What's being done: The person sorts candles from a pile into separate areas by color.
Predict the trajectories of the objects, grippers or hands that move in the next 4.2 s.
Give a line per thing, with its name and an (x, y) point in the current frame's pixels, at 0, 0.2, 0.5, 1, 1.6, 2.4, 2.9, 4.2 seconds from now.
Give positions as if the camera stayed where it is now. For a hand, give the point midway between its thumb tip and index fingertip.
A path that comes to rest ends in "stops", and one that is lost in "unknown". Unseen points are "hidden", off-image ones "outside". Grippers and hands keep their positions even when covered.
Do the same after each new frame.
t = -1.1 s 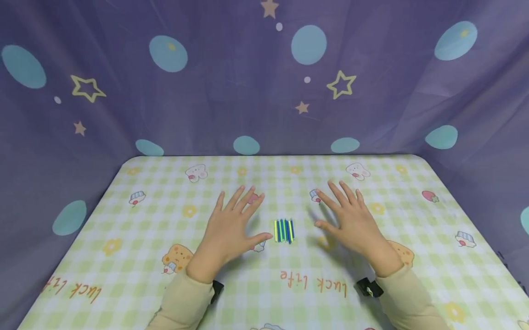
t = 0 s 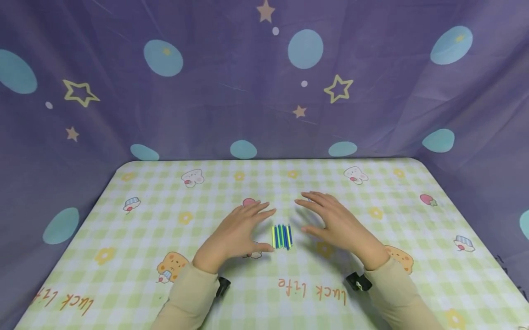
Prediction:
blue candle: (290, 236) (290, 236) (290, 236) (290, 236) (290, 236) (292, 236) (293, 236) (292, 219)
right hand: (293, 216) (290, 215) (286, 217) (284, 225) (285, 236) (287, 236) (287, 236) (289, 219)

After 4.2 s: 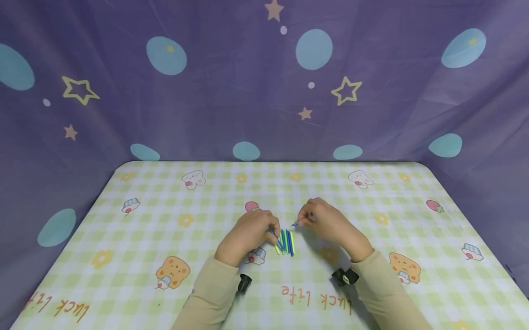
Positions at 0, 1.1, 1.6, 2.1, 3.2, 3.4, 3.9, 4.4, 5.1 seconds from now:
blue candle: (297, 224) (286, 194) (290, 193) stops
blue candle: (279, 242) (279, 227) (278, 219) (276, 209) (286, 187) stops
blue candle: (290, 244) (290, 244) (290, 244) (290, 244) (290, 244) (290, 244) (293, 246) (292, 246) (297, 223)
left hand: (272, 240) (269, 226) (268, 218) (268, 208) (276, 186) (279, 187) (280, 189) (276, 189) (274, 212)
right hand: (293, 224) (282, 195) (286, 196) (291, 220) (285, 249) (285, 249) (285, 248) (285, 246) (289, 226)

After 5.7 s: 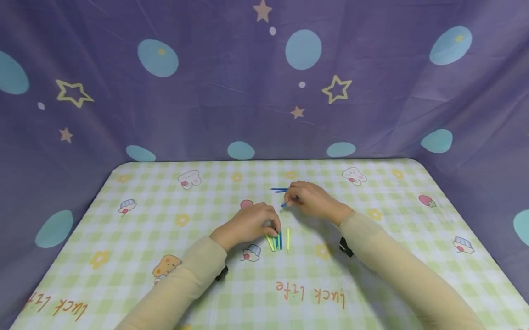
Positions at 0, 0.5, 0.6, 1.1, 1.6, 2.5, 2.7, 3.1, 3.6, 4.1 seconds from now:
blue candle: (287, 204) (285, 193) (284, 193) (284, 193) (285, 192) (289, 192) stops
blue candle: (277, 240) (277, 240) (277, 240) (276, 240) (275, 239) (273, 229) (271, 221) (275, 200) (282, 193) (282, 193)
left hand: (272, 236) (271, 238) (270, 238) (271, 238) (271, 237) (267, 223) (265, 214) (267, 195) (272, 189) (272, 192)
right hand: (281, 203) (280, 193) (280, 193) (279, 193) (280, 195) (278, 232) (277, 236) stops

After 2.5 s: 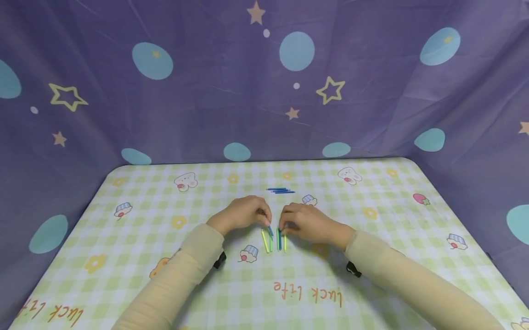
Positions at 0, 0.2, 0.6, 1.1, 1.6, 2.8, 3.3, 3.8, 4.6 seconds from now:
blue candle: (269, 229) (268, 222) (271, 201) (279, 194) stops
blue candle: (280, 239) (280, 239) (281, 242) (279, 242) (277, 242) (277, 229) (283, 211) (277, 196) (278, 197)
left hand: (264, 223) (262, 215) (263, 196) (269, 190) (269, 192) (260, 222) (259, 233) (256, 238) (253, 244)
right hand: (275, 233) (274, 237) (272, 238) (271, 238) (271, 239) (274, 226) (280, 210) (275, 196) (276, 196)

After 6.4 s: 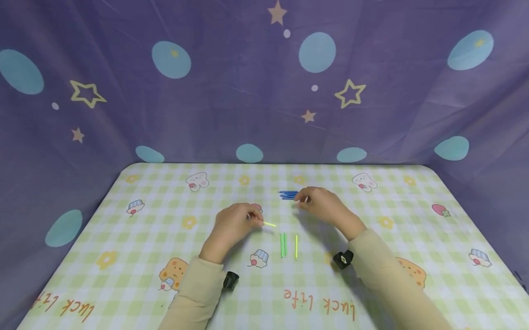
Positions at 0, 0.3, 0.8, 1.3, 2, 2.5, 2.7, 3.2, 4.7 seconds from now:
yellow candle: (269, 224) (264, 218) (254, 212) (247, 213) (242, 216) stops
yellow candle: (297, 246) (297, 246) (297, 246) (297, 248) (297, 249) (279, 234) (267, 230) (245, 221) (242, 220)
left hand: (257, 224) (253, 217) (243, 212) (236, 214) (230, 219) (229, 219) (226, 219) (224, 218) (232, 214)
right hand: (290, 203) (292, 213) (288, 234) (291, 246) (295, 245) (278, 230) (267, 225) (243, 218) (259, 221)

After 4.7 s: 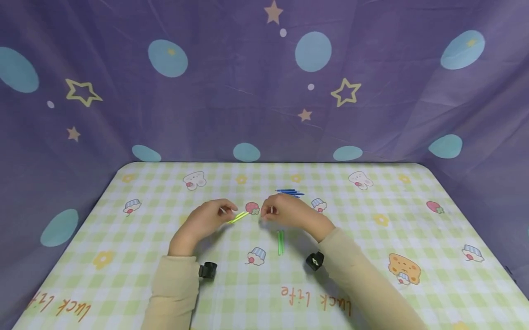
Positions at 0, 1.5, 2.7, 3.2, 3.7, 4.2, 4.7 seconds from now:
green candle: (283, 242) (284, 244) (309, 225) (321, 214) (321, 214) (323, 216) (327, 216)
green candle: (279, 243) (279, 245) (274, 251) (281, 246) (298, 238) (316, 221) (324, 218)
left hand: (229, 213) (270, 241) (263, 249) (269, 242) (287, 237) (305, 219) (314, 215)
right hand: (256, 219) (281, 243) (307, 223) (321, 213) (323, 215) (325, 214) (328, 211)

